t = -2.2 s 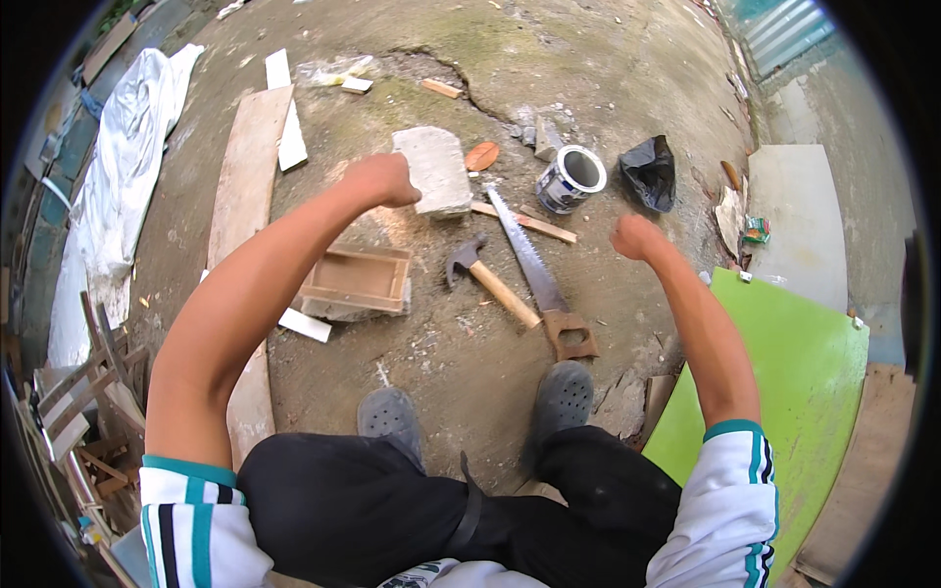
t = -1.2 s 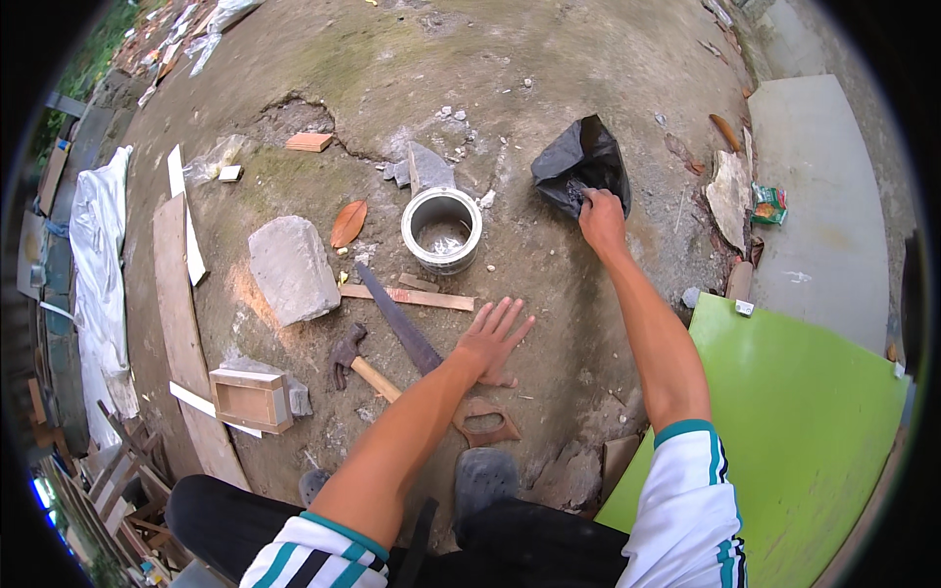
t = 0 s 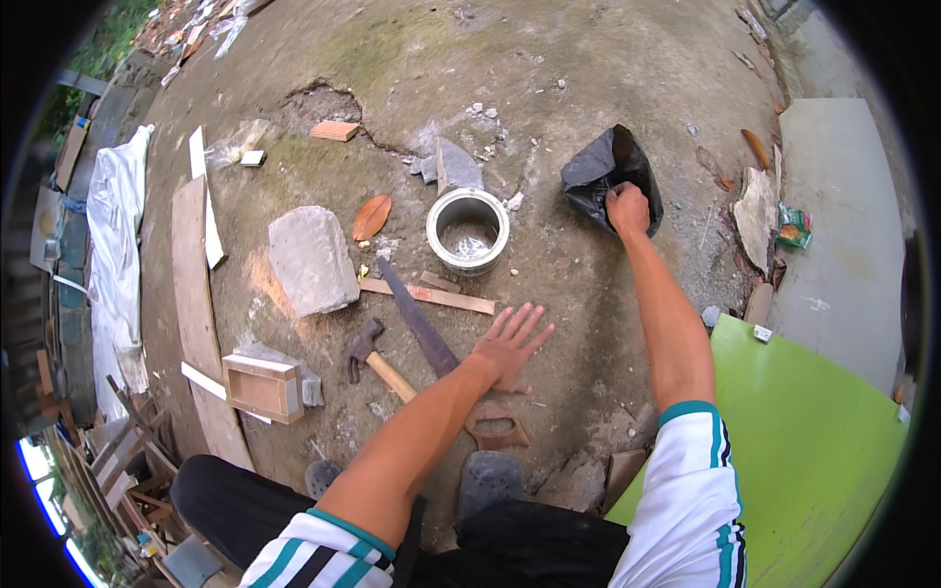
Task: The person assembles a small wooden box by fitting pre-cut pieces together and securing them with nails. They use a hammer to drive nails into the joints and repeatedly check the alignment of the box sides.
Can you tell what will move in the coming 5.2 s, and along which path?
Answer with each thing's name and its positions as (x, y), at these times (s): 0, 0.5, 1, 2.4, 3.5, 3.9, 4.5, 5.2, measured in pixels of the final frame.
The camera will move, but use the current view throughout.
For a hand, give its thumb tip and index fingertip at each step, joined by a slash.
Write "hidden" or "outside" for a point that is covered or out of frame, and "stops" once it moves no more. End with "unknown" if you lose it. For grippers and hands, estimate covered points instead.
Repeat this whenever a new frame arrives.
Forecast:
small wooden box: (263, 387) (263, 387) (263, 387) (271, 379) (248, 368) stops
small metal nail: hidden (620, 201) (446, 269) (318, 359) (301, 371) stops
right hand: (611, 191)/(615, 191) (615, 200)/(614, 194) (429, 271)/(428, 260) (318, 367)/(310, 355) (302, 380)/(282, 356) stops

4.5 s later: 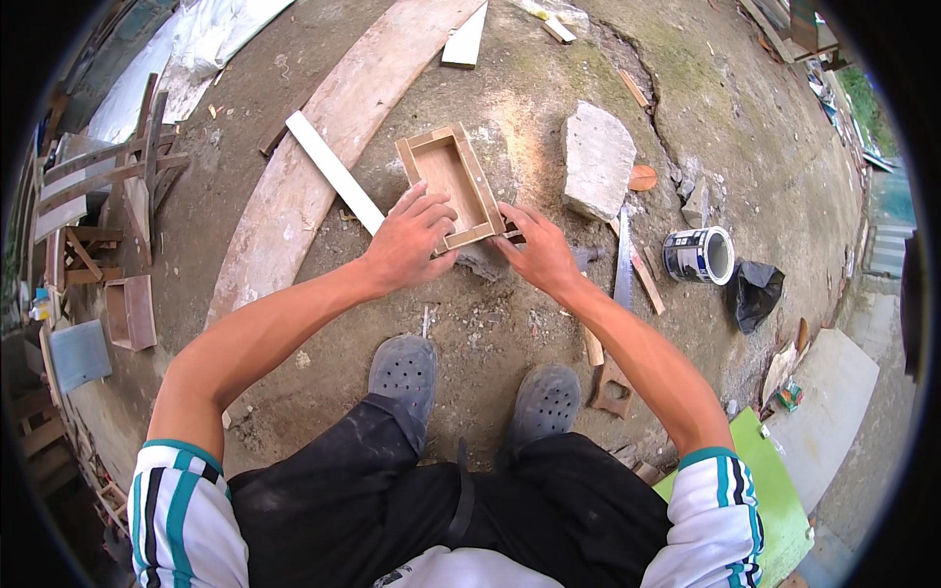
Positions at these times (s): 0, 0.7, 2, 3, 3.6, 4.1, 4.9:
small wooden box: (448, 184) (451, 184) (451, 185) (455, 202) (451, 199) (446, 206) (428, 216)
small metal nail: (507, 234) (511, 230) (509, 228) (508, 229) (503, 229) (522, 217) (487, 227)
left hand: (452, 253)/(449, 231) (461, 254)/(468, 217) (461, 250)/(456, 228) (409, 243)/(489, 176) (414, 223)/(492, 188) (437, 249)/(477, 174) (479, 276)/(468, 218)
right hand: (496, 242)/(500, 204) (498, 240)/(497, 206) (496, 242)/(493, 190) (508, 238)/(503, 216) (500, 236)/(496, 218) (521, 228)/(516, 208) (488, 226)/(491, 218)

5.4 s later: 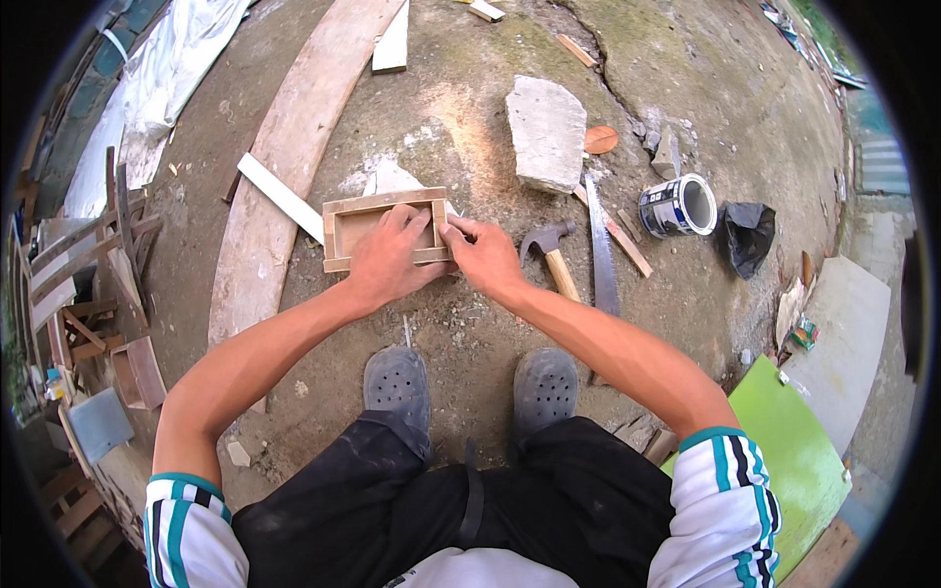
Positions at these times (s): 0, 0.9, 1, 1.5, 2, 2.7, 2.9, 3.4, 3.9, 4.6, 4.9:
small metal nail: (445, 225) (482, 166) (477, 161) (463, 171) (462, 179) (457, 179) (451, 178) (449, 184) (444, 182) (444, 178) (445, 173)
left hand: (438, 265)/(429, 219) (443, 264)/(427, 182) (443, 262)/(426, 183) (440, 265)/(427, 186) (437, 265)/(430, 184) (436, 264)/(432, 184) (436, 264)/(430, 186) (436, 266)/(428, 187) (437, 266)/(429, 186) (411, 157)/(415, 149) (433, 177)/(432, 167)
right hand: (444, 227)/(447, 218) (475, 174)/(470, 167) (471, 172)/(465, 165) (458, 173)/(451, 177) (461, 171)/(459, 179) (456, 171)/(458, 180) (452, 168)/(449, 176) (454, 181)/(449, 179) (451, 183)/(449, 177) stops

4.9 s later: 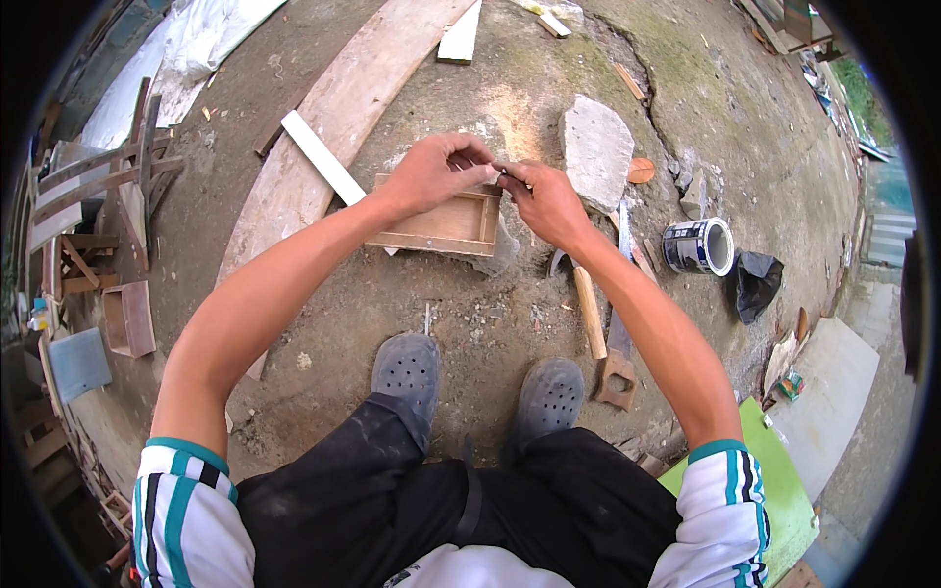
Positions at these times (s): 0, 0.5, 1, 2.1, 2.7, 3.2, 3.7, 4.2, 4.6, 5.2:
claw hammer with wooden handle: (585, 294) (585, 294) (585, 294) (584, 287) (582, 284) (594, 270) (567, 201) (534, 197) stops
right hand: (504, 182)/(497, 171) (517, 184)/(499, 157) (520, 190)/(504, 167) (575, 301)/(592, 278) (573, 297)/(591, 267) (580, 278)/(600, 254) (552, 203)/(554, 205) (520, 201)/(539, 211) (522, 195)/(542, 202) (524, 200)/(541, 203)

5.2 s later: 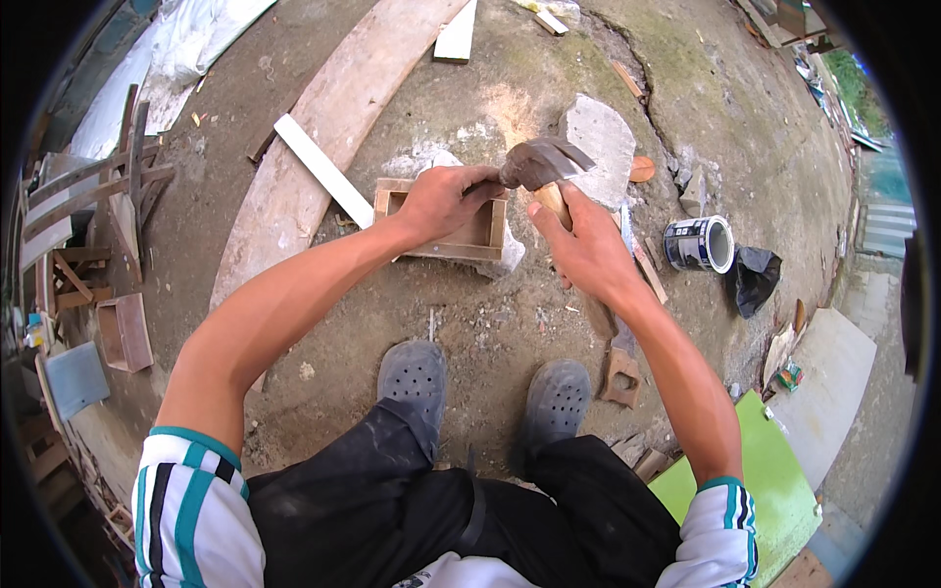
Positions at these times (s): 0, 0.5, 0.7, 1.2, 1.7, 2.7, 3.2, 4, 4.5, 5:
left hand: (495, 191)/(498, 180) (497, 187)/(497, 179) (497, 190)/(497, 179) (497, 191)/(497, 180) (502, 206)/(501, 179) (500, 197)/(498, 189) (500, 196)/(498, 187) (495, 194)/(494, 188) (512, 238)/(495, 181) (520, 235)/(490, 188)

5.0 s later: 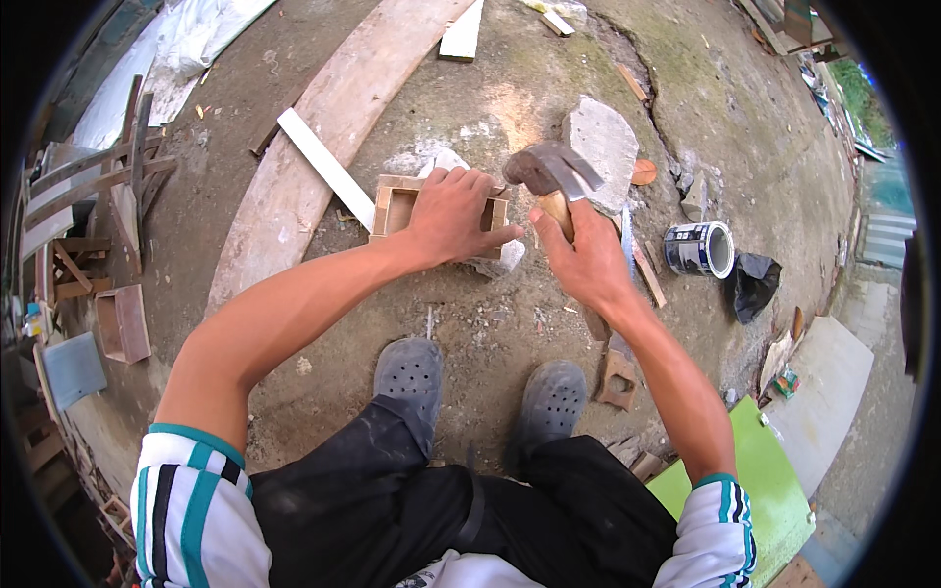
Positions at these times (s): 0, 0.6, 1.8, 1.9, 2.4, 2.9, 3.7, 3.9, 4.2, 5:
claw hammer with wooden handle: (559, 212) (564, 208) (535, 219) (540, 209) (553, 215) (551, 248) (554, 226) (558, 217) (553, 214) (538, 208)
left hand: (518, 235)/(489, 187) (468, 263)/(474, 182) (467, 265)/(465, 185) stops
right hand: (535, 214)/(554, 194) (541, 208)/(555, 213) (518, 218)/(532, 196) (521, 213)/(535, 187) (522, 216)/(535, 189) (544, 258)/(540, 216) (535, 239)/(540, 205) (530, 227)/(540, 198) (523, 222)/(535, 197) (514, 210)/(537, 183)

